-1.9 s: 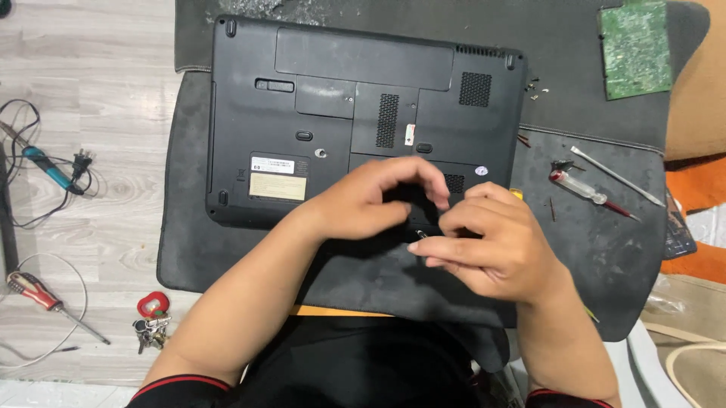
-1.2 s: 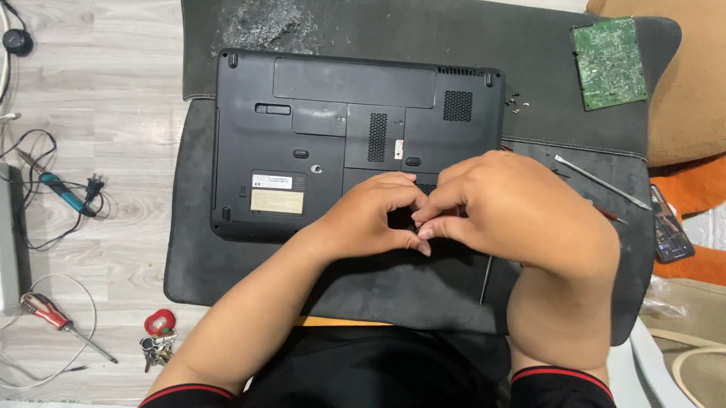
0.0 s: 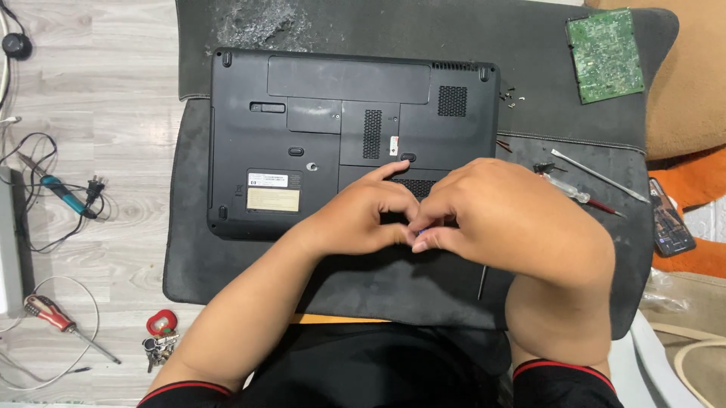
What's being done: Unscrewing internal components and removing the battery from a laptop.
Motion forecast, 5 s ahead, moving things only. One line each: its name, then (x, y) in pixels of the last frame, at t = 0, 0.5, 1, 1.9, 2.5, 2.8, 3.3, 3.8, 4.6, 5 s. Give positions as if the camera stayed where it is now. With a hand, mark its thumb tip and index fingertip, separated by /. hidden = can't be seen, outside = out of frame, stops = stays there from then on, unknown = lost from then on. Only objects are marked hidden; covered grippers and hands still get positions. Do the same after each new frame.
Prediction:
precision screwdriver with blue cap: (417, 232) (416, 236) (420, 237) (430, 218) (425, 225) stops
left hand: (411, 238)/(406, 230) (416, 247)/(405, 227) (419, 253)/(413, 228) (423, 244)/(413, 215) (413, 241)/(415, 235) (411, 241)/(423, 225) (404, 234)/(414, 231) (412, 237)/(411, 231) (407, 234)/(414, 227) (406, 242)/(417, 223)
right hand: (432, 247)/(423, 237) (425, 253)/(417, 243) (427, 252)/(418, 242) (437, 232)/(434, 229) (423, 244)/(431, 232) (421, 243)/(434, 230) (421, 242)/(431, 227) (419, 236)/(433, 226) (419, 235)/(434, 223) (417, 242)/(437, 230)

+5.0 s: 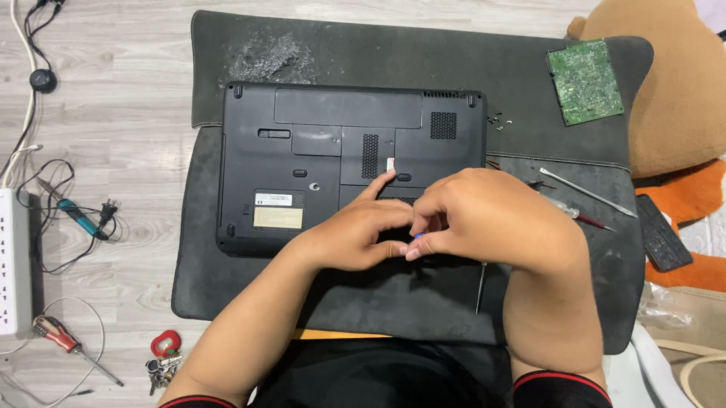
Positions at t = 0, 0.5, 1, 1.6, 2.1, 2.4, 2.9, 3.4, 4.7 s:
precision screwdriver with blue cap: (419, 236) (419, 233) (415, 243) (412, 241) (422, 234) (419, 233) (412, 238) (414, 238) (414, 175)
left hand: (405, 253)/(414, 235) (403, 250)/(411, 244) (405, 258)/(405, 246) (415, 263)/(408, 238) (409, 252)/(411, 235) (417, 253)/(402, 235) (413, 251)/(403, 236) (411, 255)/(405, 239) (277, 141)/(235, 97)
right hand: (414, 252)/(432, 240) (412, 251)/(428, 238) (415, 262)/(424, 250) (425, 254)/(407, 249) (427, 248)/(423, 237) (423, 250)/(413, 235) (413, 256)/(416, 241) (410, 260)/(418, 243) (406, 169)/(406, 179)

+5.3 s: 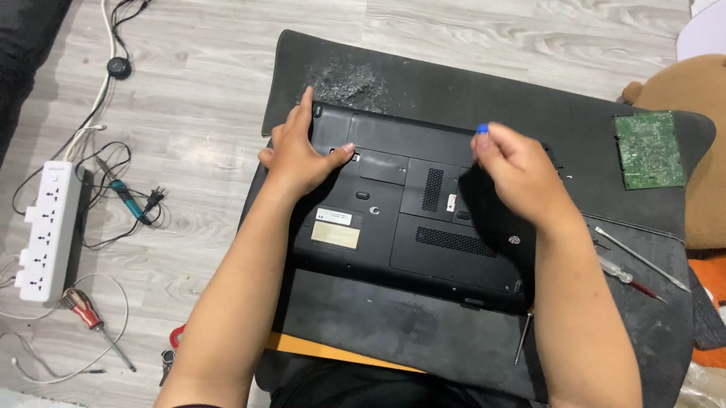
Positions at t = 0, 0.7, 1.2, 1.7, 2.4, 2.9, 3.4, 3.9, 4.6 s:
black laptop: (403, 207) (409, 209) (410, 210) (410, 212) (407, 213) (422, 210) stops
precision screwdriver with blue cap: (481, 136) (454, 116) (454, 116) (454, 117) (454, 117) (416, 167) (468, 254) (474, 256) (472, 212)
left hand: (353, 151)/(309, 92) (354, 161)/(336, 94) (369, 165)/(355, 100) (357, 161)/(353, 105) (376, 154)/(349, 112) (365, 160)/(353, 98) (339, 186)/(356, 164) (336, 195)/(360, 169) (350, 198)/(363, 170)
right hand: (478, 137)/(473, 161) (430, 166)/(461, 139) (431, 165)/(462, 141) (432, 167)/(463, 141) (431, 168)/(463, 141) (409, 190)/(429, 180) (438, 271)/(460, 264) (441, 275)/(469, 273) (444, 225)/(453, 197)

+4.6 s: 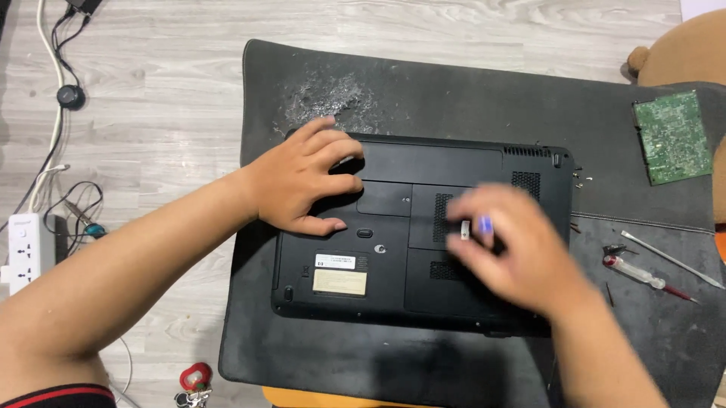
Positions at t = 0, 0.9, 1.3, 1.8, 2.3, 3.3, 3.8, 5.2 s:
black laptop: (422, 232) (419, 238) (417, 236) (415, 236) (410, 234) (406, 230) (408, 230) (394, 226)
black laptop battery: (429, 163) (422, 166) (420, 165) (407, 160) (403, 158) (403, 145) (414, 136) (635, 330)
precision screwdriver with blue cap: (485, 230) (441, 144) (449, 145) (452, 146) (423, 148) (407, 139) (433, 133) (697, 332)
left hand: (342, 221)/(354, 185) (330, 214)/(350, 188) (327, 213)/(347, 190) (333, 197)/(331, 135) (339, 191)/(318, 120) (329, 179)/(310, 113) (337, 185)/(321, 123) (332, 173)/(320, 123)
right hand: (454, 245)/(462, 213) (425, 205)/(456, 144) (433, 194)/(461, 144) (439, 183)/(448, 139) (430, 188)/(436, 150) (409, 149)/(427, 125) (422, 157)/(443, 127) (650, 364)/(668, 343)

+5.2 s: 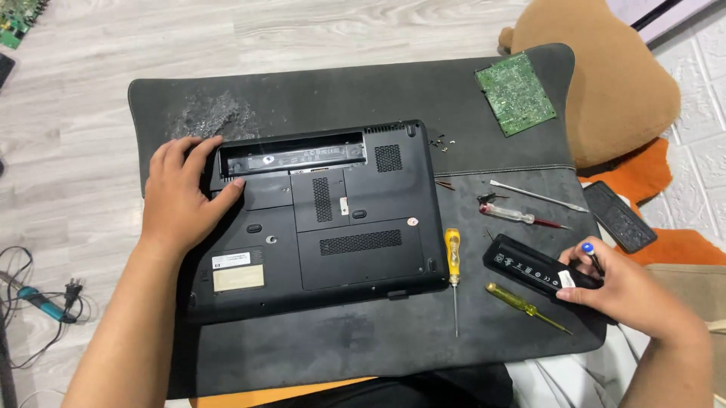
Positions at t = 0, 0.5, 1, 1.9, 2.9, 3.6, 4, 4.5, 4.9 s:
black laptop: (311, 221) (308, 223) (314, 221) (314, 217) (306, 243) (311, 252) (316, 248) stops
precision screwdriver with blue cap: (593, 260) (704, 294) (526, 241) (410, 125) (434, 157) (493, 257) (501, 234) (496, 178) (379, 149)
screwdriver with solid yellow handle: (454, 274) (454, 274) (454, 274) (454, 274) (454, 274) (461, 245) (464, 211) (409, 184) (409, 184)
left hand: (239, 184)/(218, 141) (211, 182)/(185, 141) (200, 199)/(176, 147) (241, 170)/(214, 142) (227, 200)/(213, 178) (235, 205)/(224, 184) (237, 212)/(225, 189) stops
right hand: (565, 297)/(575, 275) (667, 291)/(700, 304) (497, 240)/(505, 219) (383, 146)/(400, 109) (409, 162)/(418, 148) (479, 269)/(475, 230) (487, 236)/(481, 206) (488, 179)/(488, 169) (373, 153)/(380, 129)

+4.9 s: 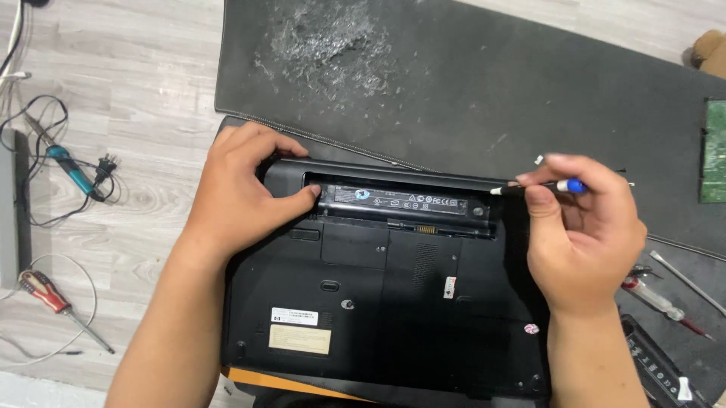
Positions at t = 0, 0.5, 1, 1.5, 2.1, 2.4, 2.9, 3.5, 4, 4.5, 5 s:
precision screwdriver with blue cap: (539, 188) (521, 199) (497, 194) (503, 188) (512, 180) (496, 190) (487, 188) (504, 194) (517, 186) (515, 203) (510, 187)
left hand: (311, 193)/(301, 160) (312, 193)/(304, 159) (312, 191)/(304, 157) (336, 185)/(344, 153) (481, 203)/(492, 174) (471, 197)/(485, 186) (471, 195)/(477, 178) (469, 202)/(477, 190) (484, 200)/(490, 178) (468, 201)/(480, 185) (468, 178)/(502, 164)
right hand: (524, 186)/(557, 162) (512, 193)/(527, 185) (505, 195)/(497, 174) (511, 217)/(469, 185) (510, 187)/(504, 160) (501, 198)/(493, 174) (496, 198)/(481, 170) (504, 200)/(492, 170) (511, 195)/(507, 169) (506, 213)/(494, 184) (521, 197)/(505, 160)

